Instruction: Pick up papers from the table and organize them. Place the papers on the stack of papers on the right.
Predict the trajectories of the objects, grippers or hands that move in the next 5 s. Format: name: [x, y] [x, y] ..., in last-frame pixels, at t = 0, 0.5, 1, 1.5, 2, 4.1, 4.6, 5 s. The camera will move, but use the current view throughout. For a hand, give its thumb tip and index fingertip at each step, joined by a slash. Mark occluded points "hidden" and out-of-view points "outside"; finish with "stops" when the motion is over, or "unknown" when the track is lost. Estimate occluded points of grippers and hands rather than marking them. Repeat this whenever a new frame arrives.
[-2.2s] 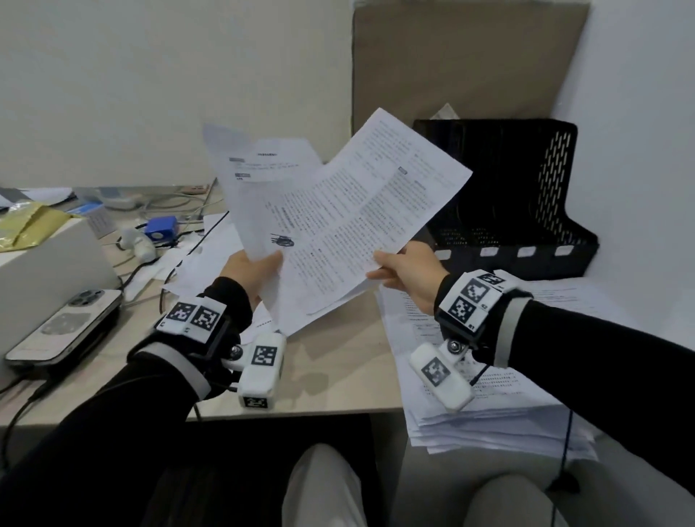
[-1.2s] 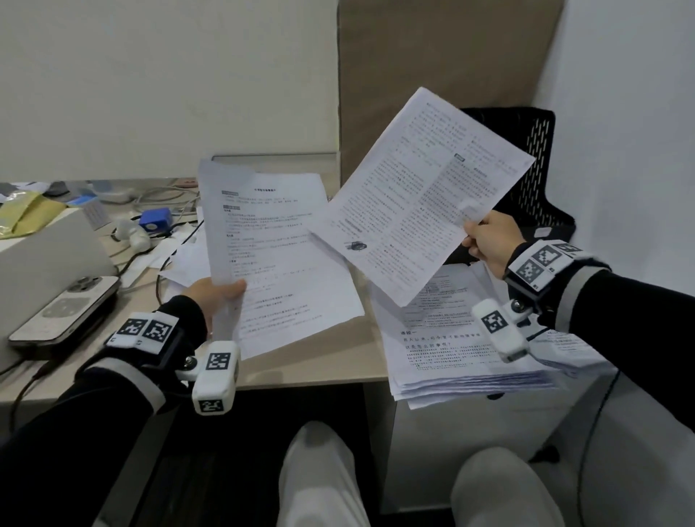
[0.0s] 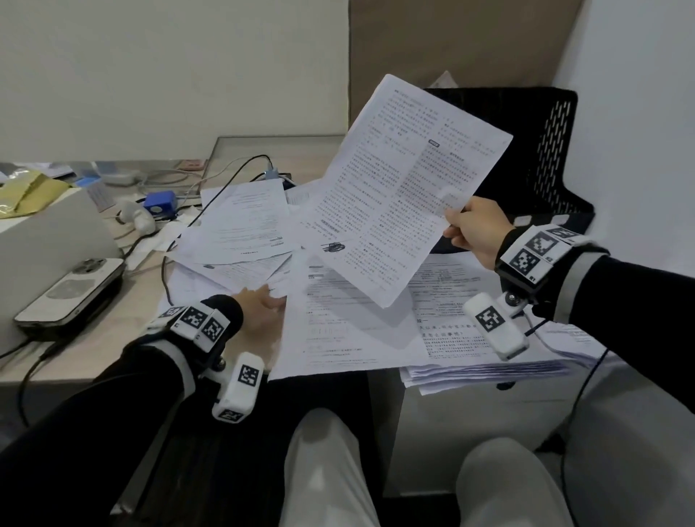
two-column printed sheet with small picture: [402, 190] [368, 208] [338, 218] [266, 262] [244, 310] [231, 332] stops
printed math worksheet: [241, 221] [241, 221] [241, 221] [241, 221] [241, 221] [241, 221] [220, 157] [212, 154]
left hand: [287, 310]/[285, 297] [252, 286]/[252, 264] [246, 235]/[251, 246] [204, 298]/[208, 302] [179, 348]/[177, 350] unknown
right hand: [448, 210]/[444, 210] [413, 218]/[409, 218] [387, 221]/[379, 221] [344, 261]/[342, 249] [349, 331]/[344, 284] [297, 215]/[311, 219] [286, 205]/[302, 215] [291, 238]/[298, 233]

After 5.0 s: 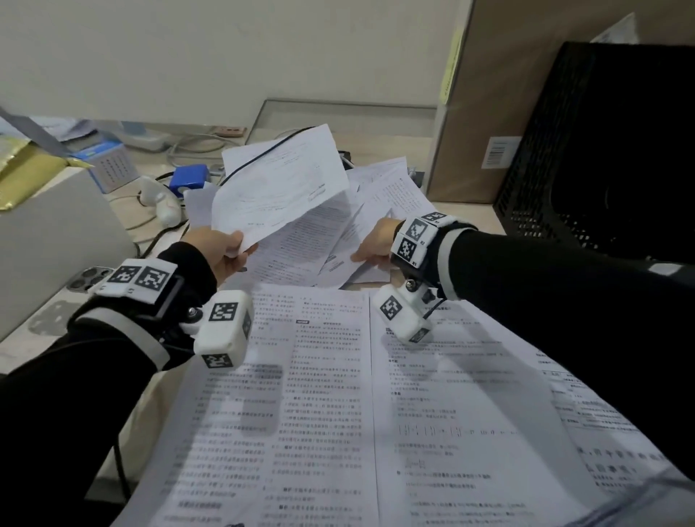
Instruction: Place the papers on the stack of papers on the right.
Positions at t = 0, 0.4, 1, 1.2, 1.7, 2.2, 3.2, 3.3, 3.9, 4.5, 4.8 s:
printed math worksheet: [280, 187] [295, 186] [359, 146] [353, 161] [406, 272] [615, 198] [462, 138] [466, 132] [522, 183] [683, 108] [663, 92]
printed math worksheet: hidden [395, 166] [504, 72] outside [480, 125] [462, 276] [548, 46] [546, 67] [583, 198] [509, 235] [495, 215]
left hand: [241, 242]/[244, 232] [253, 239]/[248, 227] [275, 229]/[273, 214] [270, 238]/[261, 224] [287, 239]/[281, 230] [317, 186]/[318, 190] [560, 164]/[460, 211] unknown
right hand: [355, 255]/[368, 251] [445, 178]/[444, 176] [609, 126]/[600, 123] [688, 105]/[681, 103] [669, 172]/[654, 161] [632, 159]/[616, 162] outside outside outside [664, 70]/[623, 76] [627, 67]/[615, 37]

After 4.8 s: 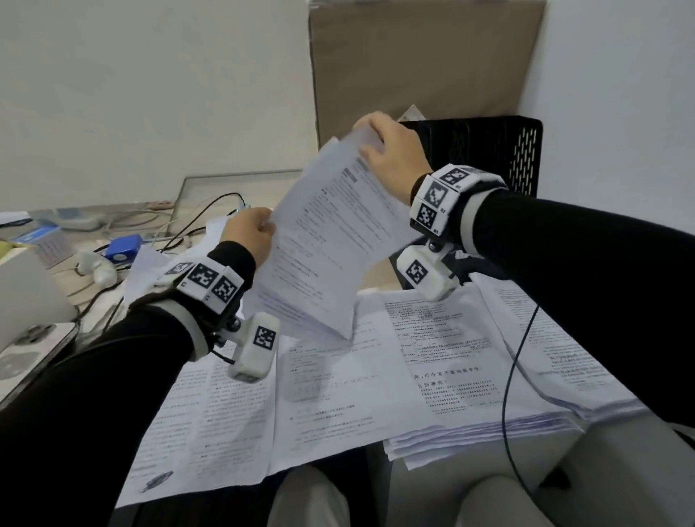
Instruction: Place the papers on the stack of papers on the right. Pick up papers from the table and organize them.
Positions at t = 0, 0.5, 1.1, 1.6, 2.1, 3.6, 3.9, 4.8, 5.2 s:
printed math worksheet: [315, 168] [319, 292] [345, 328] hidden hidden hidden hidden hidden hidden
printed math worksheet: [331, 234] [308, 197] [325, 251] [344, 363] [336, 365] stops
two-column printed sheet with oval picture: hidden hidden hidden [245, 262] [245, 262] [241, 211] [189, 234] [186, 275] [174, 251]
printed math worksheet: hidden hidden hidden hidden hidden hidden hidden [247, 208] [289, 150]
left hand: [265, 222]/[272, 224] [249, 242]/[257, 218] [282, 301]/[284, 288] [289, 396]/[290, 370] [251, 329]/[237, 318] [171, 216]/[222, 241] [172, 274]/[158, 277] [165, 313]/[153, 317] [158, 293]/[148, 289]
right hand: [362, 147]/[356, 133] [370, 243]/[364, 242] [388, 281]/[381, 280] [402, 368]/[407, 364] [380, 327]/[398, 335] [290, 226]/[288, 228] [276, 231]/[280, 239] [287, 218]/[280, 214] [359, 174]/[350, 175]

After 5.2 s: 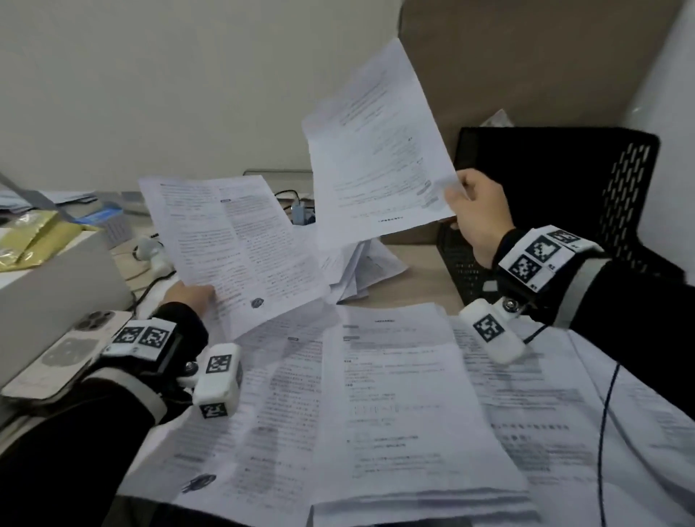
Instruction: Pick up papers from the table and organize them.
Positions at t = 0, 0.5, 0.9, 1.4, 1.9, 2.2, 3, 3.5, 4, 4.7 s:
two-column printed sheet with oval picture: [233, 248] [299, 238] [291, 187] [289, 197] [236, 219] [188, 239] [253, 275] [230, 295] [246, 377] [259, 424]
printed math worksheet: [375, 152] [417, 228] [411, 258] [416, 222] [451, 275] [421, 335] [407, 326] [403, 384] [400, 401] [400, 401]
left hand: [215, 291]/[203, 283] [295, 245]/[291, 253] [291, 264]/[284, 267] [338, 269]/[324, 271] [211, 267]/[190, 265] [168, 268]/[143, 269] [232, 300]/[216, 303] [191, 315]/[180, 315] [192, 385]/[176, 395] [173, 437]/[163, 387]
right hand: [448, 185]/[438, 185] [532, 244]/[514, 244] [551, 231]/[550, 224] [480, 249]/[526, 234] [507, 264]/[532, 230] [461, 294]/[458, 272] [466, 329]/[459, 323] [454, 369]/[450, 361] [431, 388]/[429, 341] [430, 445]/[422, 370]

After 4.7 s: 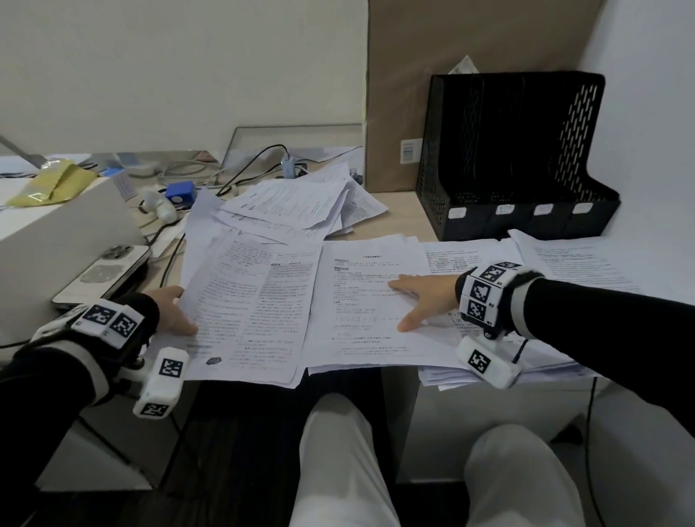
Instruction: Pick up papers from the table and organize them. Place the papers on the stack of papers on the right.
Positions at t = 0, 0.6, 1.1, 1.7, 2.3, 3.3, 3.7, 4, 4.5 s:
printed math worksheet: [291, 199] [291, 199] [291, 199] [308, 168] [339, 108] [389, 139] [403, 134] [391, 207] [383, 291]
printed math worksheet: hidden hidden hidden [296, 218] [310, 185] [257, 171] [244, 174] [213, 155] [300, 192]
printed math worksheet: hidden hidden hidden hidden [232, 143] [181, 137] [159, 137] [111, 122] [213, 144]
left hand: [194, 334]/[181, 303] [239, 223]/[243, 221] [289, 246]/[288, 246] [284, 245]/[286, 244] [306, 165]/[316, 176] [246, 214]/[231, 214] [236, 215]/[218, 222] [218, 208]/[196, 215] [281, 234]/[268, 235]
right hand: [397, 324]/[394, 278] [364, 208]/[369, 211] [332, 200]/[343, 209] [352, 180]/[347, 183] [383, 169]/[383, 173] [449, 184]/[446, 190] [463, 190]/[459, 194] [457, 237]/[455, 241] [436, 307]/[433, 315]

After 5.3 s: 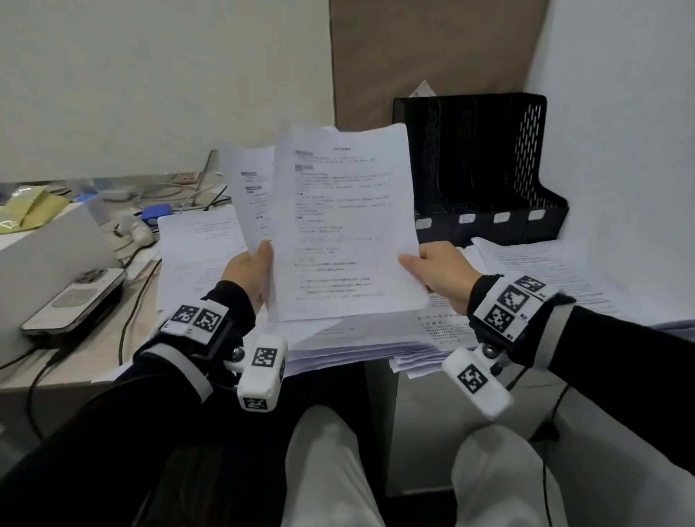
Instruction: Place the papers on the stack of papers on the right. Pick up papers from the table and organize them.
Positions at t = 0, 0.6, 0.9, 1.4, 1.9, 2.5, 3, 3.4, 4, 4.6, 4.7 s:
printed math worksheet: [345, 223] [365, 251] [354, 280] [354, 332] hidden hidden hidden hidden hidden hidden hidden
printed math worksheet: [250, 196] [190, 211] [173, 209] [322, 247] [345, 297] [346, 307] stops
bunch of two-column printed sheets: hidden hidden [301, 220] [301, 220] [301, 220] [301, 220] [292, 223] [288, 217] [327, 142] [341, 187] [341, 191]
left hand: [271, 241]/[278, 254] [152, 237]/[148, 254] [143, 236]/[132, 252] [275, 252]/[281, 266] [293, 295]/[294, 293] [294, 246]/[299, 241] [301, 265]/[304, 263] [300, 263]/[304, 262] [309, 188]/[304, 206] [275, 178]/[293, 190] [283, 181]/[300, 200]
right hand: [400, 255]/[414, 267] [427, 275]/[419, 282] [418, 296]/[422, 296] [400, 243]/[397, 277] [394, 310]/[421, 324] [334, 217]/[344, 217] [330, 222]/[333, 224] [322, 218]/[322, 216] [391, 178]/[385, 173] [426, 190]/[422, 189] [425, 193]/[421, 190]

